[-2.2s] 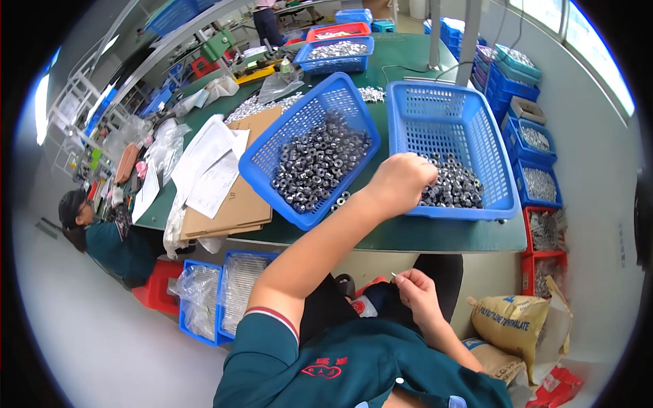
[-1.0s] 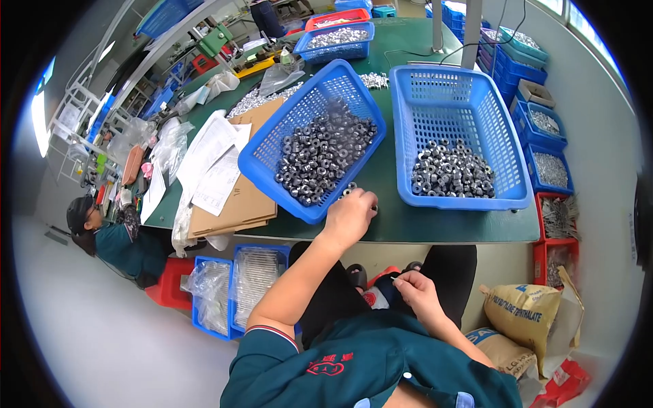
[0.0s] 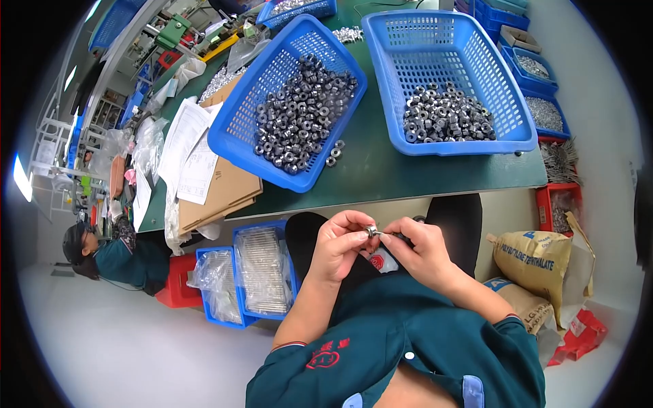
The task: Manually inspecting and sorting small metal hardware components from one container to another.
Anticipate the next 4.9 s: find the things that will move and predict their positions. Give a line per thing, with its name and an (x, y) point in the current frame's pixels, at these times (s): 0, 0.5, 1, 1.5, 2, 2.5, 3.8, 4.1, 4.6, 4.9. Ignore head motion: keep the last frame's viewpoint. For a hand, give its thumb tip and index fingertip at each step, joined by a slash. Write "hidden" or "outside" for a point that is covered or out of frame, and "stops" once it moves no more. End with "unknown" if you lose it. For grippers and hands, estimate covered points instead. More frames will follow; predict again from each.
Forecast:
thin metal gauge pin: (382, 234) (378, 238) (380, 239) (381, 237) (414, 208) (408, 231) (396, 241) (396, 241) (394, 237) (391, 226)
shiny metal nut: (371, 231) (370, 236) (364, 231) (373, 233) (401, 154) hidden hidden hidden hidden hidden
shiny metal nut: (331, 161) (331, 161) (331, 161) (331, 161) hidden hidden (349, 177) (353, 184) (353, 197) (362, 216)
left hand: (362, 233)/(367, 219) (367, 239)/(370, 227) (358, 234)/(357, 221) (367, 239)/(366, 225) (390, 161)/(393, 148) (411, 104)/(417, 105) (350, 181)/(345, 174) (353, 188)/(352, 174) (352, 204)/(352, 187) (353, 219)/(361, 207)
right hand: (384, 237)/(390, 237) (383, 240)/(386, 241) (385, 242)/(385, 243) (390, 242)/(394, 241) (421, 210)/(414, 219) (412, 232)/(408, 238) (399, 242)/(398, 247) (399, 242)/(398, 247) (398, 238)/(396, 244) (395, 229)/(396, 230)

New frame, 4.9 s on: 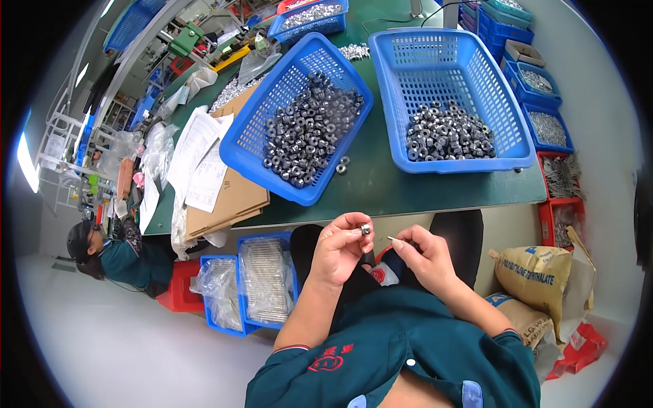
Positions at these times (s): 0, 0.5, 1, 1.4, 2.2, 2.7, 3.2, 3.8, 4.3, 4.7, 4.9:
thin metal gauge pin: (393, 240) (387, 246) (384, 248) (384, 240) (380, 241) (417, 218) (415, 242) (398, 249) (402, 250) (398, 253) (402, 249)
shiny metal nut: (365, 230) (377, 244) (378, 245) (374, 238) (372, 240) (417, 167) hidden hidden hidden hidden hidden
shiny metal nut: (341, 168) (341, 168) (341, 168) (341, 168) (341, 168) hidden hidden (344, 172) (360, 183) (363, 191) (367, 201)
left hand: (357, 232)/(364, 220) (372, 250)/(374, 234) (374, 249)/(377, 236) (373, 245)/(374, 232) (366, 242)/(367, 229) (409, 172)/(414, 160) (419, 115)/(426, 114) (343, 181)/(340, 169) (357, 185)/(356, 178) (362, 194)/(360, 185) (368, 209)/(365, 200)
right hand: (396, 243)/(397, 243) (390, 249)/(395, 247) (389, 251)/(396, 250) (390, 241)/(389, 252) (392, 248)/(393, 245) (422, 219)/(418, 229) (418, 242)/(416, 248) (403, 250)/(402, 255) (405, 251)/(403, 256) (402, 254)/(399, 259) (406, 252)/(401, 254)

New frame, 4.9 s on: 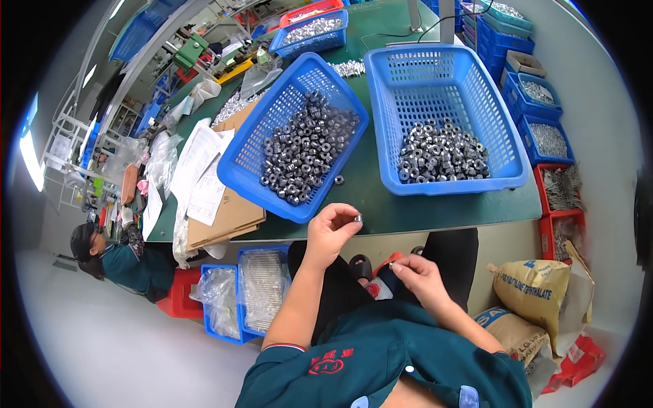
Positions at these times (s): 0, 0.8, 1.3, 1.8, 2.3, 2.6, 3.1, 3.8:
thin metal gauge pin: (393, 264) (373, 272) (379, 274) (386, 271) (380, 274) (379, 275) (379, 281) (370, 280)
shiny metal nut: (358, 218) (362, 269) (367, 271) (373, 271) (369, 271) (366, 272) (369, 281) (358, 279)
left hand: (360, 225)/(357, 217) (366, 275)/(362, 259) (373, 278)/(371, 256) (371, 283)/(374, 259) (370, 279)/(371, 256) (366, 277)/(370, 262) (363, 284)/(369, 275) (355, 285)/(355, 268)
right hand: (397, 267)/(393, 269) (376, 279)/(381, 275) (385, 275)/(383, 277) (390, 269)/(387, 280) (384, 273)/(382, 280) (384, 278)/(387, 276) (381, 278)/(383, 294) (372, 281)/(375, 287)

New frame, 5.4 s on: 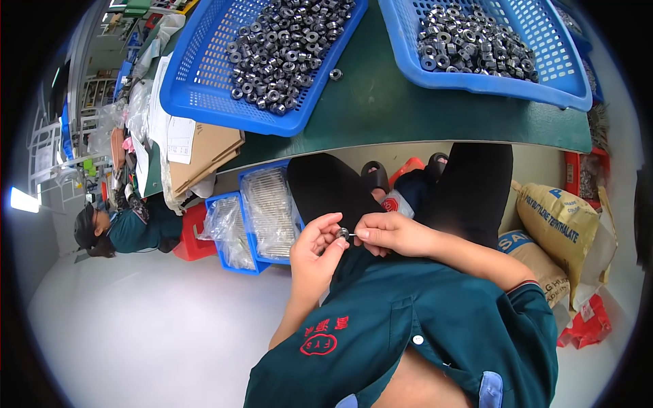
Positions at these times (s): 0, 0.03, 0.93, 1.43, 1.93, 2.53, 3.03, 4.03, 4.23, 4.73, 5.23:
thin metal gauge pin: (353, 235) (354, 234) (370, 214) (357, 228) (360, 229) (382, 201) (368, 215) (426, 173) (448, 167) hidden hidden
shiny metal nut: (343, 235) (344, 234) (328, 224) (345, 227) (353, 226) (347, 221) (355, 213) (359, 165) (462, 47) hidden hidden
left hand: (342, 241)/(335, 214) (342, 239)/(336, 213) (324, 229)/(320, 208) (342, 236)/(341, 219) (353, 234)/(350, 206) (347, 226)/(350, 204) (346, 217)/(351, 199) (359, 174)/(355, 153) (446, 58)/(455, 40) (452, 19)/(465, 16) (335, 86)/(338, 74)
right hand: (360, 232)/(360, 245) (362, 231)/(361, 246) (371, 225)/(374, 216) (367, 229)/(368, 221) (371, 227)/(372, 225) (389, 198)/(396, 197) (369, 218)/(374, 211) (432, 178)/(433, 176) (450, 169)/(454, 167) (456, 163)/(460, 163) (452, 161)/(455, 159)

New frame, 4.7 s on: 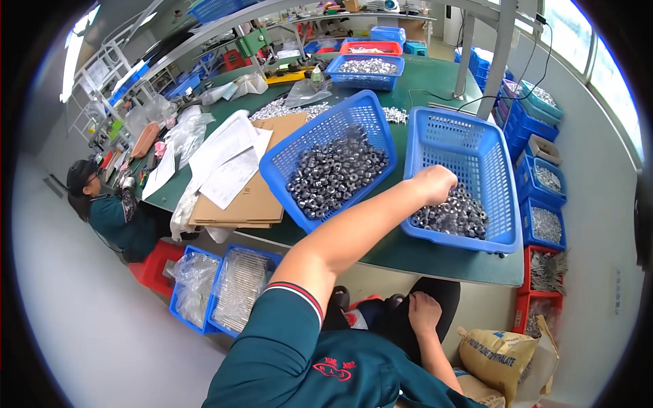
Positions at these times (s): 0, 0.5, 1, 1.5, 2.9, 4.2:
shiny metal nut: (356, 209) (357, 209) (363, 227) (354, 255) (344, 302) hidden
left hand: (440, 191)/(450, 189) (349, 216)/(354, 209) (359, 232)/(363, 225) (348, 259)/(347, 250) (340, 304)/(352, 280) (438, 178)/(445, 176)
right hand: (412, 297)/(415, 297) (409, 295)/(412, 293) (414, 296)/(417, 296) (398, 297)/(401, 295) (358, 308)/(364, 307) (402, 309)/(406, 311)

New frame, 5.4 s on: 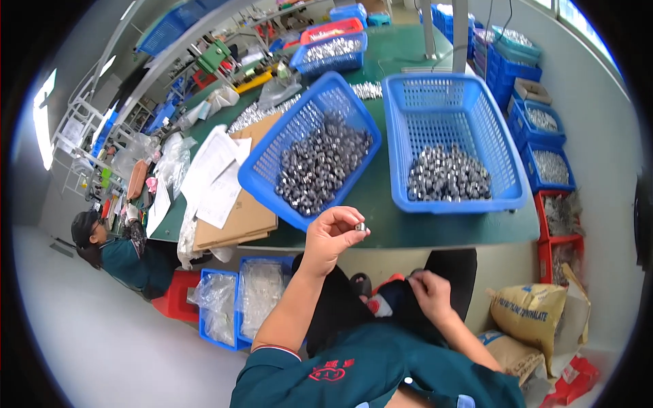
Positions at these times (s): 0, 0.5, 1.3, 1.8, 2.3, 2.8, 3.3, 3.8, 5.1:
thin metal gauge pin: hidden (380, 290) (383, 294) (398, 282) (412, 271) hidden hidden hidden (373, 286)
shiny metal nut: (360, 227) (372, 287) (373, 294) (377, 293) hidden hidden hidden hidden hidden
left hand: (362, 233)/(354, 223) (371, 294)/(371, 279) (372, 296)/(373, 279) (371, 297)/(383, 278) (384, 226)/(391, 215) (427, 159)/(430, 161) (312, 162)/(309, 160) (312, 161)/(312, 156) (366, 290)/(367, 274)
right hand: (412, 280)/(414, 278) (385, 293)/(390, 288) (391, 290)/(390, 300) (387, 300)/(392, 299) (416, 272)/(414, 276) (421, 288)/(425, 288) (416, 286)/(419, 286) (417, 286)/(421, 286) (377, 291)/(384, 290)

